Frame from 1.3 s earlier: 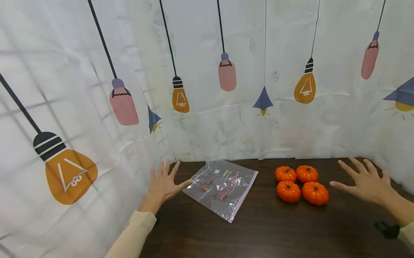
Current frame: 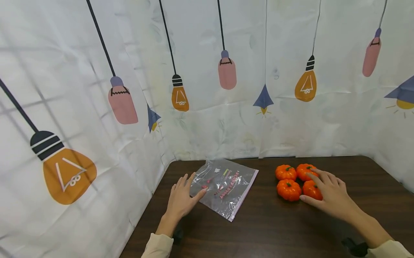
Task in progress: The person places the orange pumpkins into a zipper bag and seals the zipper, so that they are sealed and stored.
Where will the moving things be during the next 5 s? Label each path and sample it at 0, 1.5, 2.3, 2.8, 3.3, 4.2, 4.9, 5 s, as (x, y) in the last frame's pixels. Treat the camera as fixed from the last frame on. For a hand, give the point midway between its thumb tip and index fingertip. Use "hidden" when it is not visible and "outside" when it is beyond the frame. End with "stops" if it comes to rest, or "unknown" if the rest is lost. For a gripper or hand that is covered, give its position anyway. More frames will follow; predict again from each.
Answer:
clear plastic zipper bag: (221, 186) (221, 186) (221, 186) (221, 185) (221, 184) (218, 178) stops
small orange pumpkin: (289, 190) (289, 190) (284, 189) (282, 191) stops
left hand: (193, 183) (216, 184) (230, 205) (230, 209) (225, 211) (216, 200) (217, 193) (219, 192)
right hand: (300, 187) (280, 185) (276, 190) (275, 193) stops

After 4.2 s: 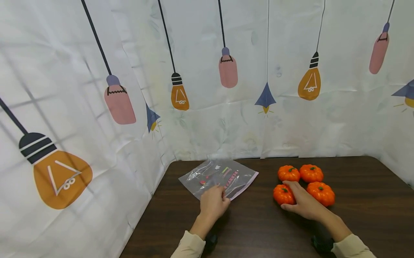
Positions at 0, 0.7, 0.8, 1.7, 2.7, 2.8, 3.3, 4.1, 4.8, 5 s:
clear plastic zipper bag: (219, 179) (219, 179) (220, 178) (226, 178) stops
small orange pumpkin: (284, 194) (284, 195) (283, 194) (279, 194) (268, 194) (267, 194) (260, 189) (253, 188) stops
left hand: (217, 202) (218, 195) (219, 194) (223, 193) (224, 193) (225, 193) (224, 193) (225, 190) (228, 191) (228, 191)
right hand: (277, 195) (277, 195) (277, 194) (274, 194) (264, 194) (263, 194) (256, 189) (249, 189) (253, 190) (254, 190)

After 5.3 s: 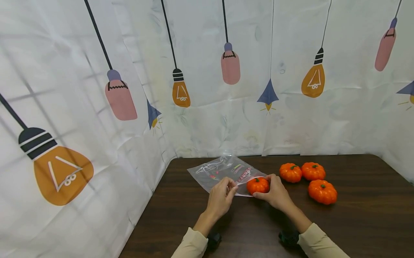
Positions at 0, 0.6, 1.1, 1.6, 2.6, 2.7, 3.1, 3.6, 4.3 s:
small orange pumpkin: (258, 186) (259, 184) (256, 183) (254, 182) stops
left hand: (231, 189) (233, 192) (234, 194) (230, 193) (222, 192) (221, 192) (222, 191) stops
right hand: (255, 188) (258, 189) (259, 191) (258, 190) (267, 179) (269, 177) (282, 171) (301, 167) (319, 178)

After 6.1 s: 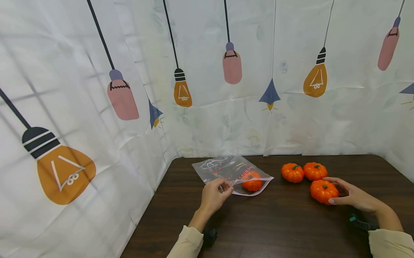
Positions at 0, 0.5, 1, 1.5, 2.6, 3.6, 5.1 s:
small orange pumpkin: (324, 192) (324, 191) (321, 188) (316, 183) (293, 184) (266, 193) (252, 190)
left hand: (226, 190) (226, 189) (226, 190) (227, 190) (228, 191) (229, 191) (234, 195)
right hand: (324, 189) (323, 189) (321, 185) (316, 181) (292, 183) (263, 193) (250, 191)

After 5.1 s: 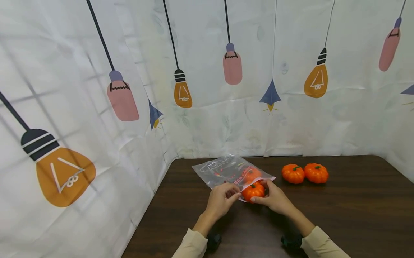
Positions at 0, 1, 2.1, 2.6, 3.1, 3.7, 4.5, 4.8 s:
small orange pumpkin: (253, 191) (248, 191) (239, 185) stops
right hand: (251, 193) (246, 194) (245, 194) (265, 183) (286, 166) (292, 164) (288, 172) (287, 175)

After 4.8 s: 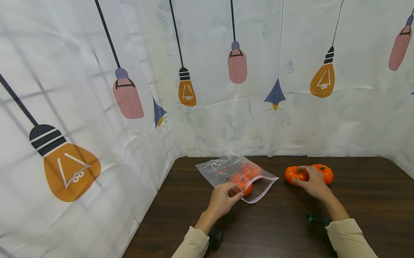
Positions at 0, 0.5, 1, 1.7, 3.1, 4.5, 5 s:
small orange pumpkin: (296, 176) (294, 178) (293, 178) (294, 179) (294, 175) (279, 178) (270, 188)
right hand: (291, 176) (289, 180) (289, 181) (288, 181) (291, 175) (275, 179) (267, 188)

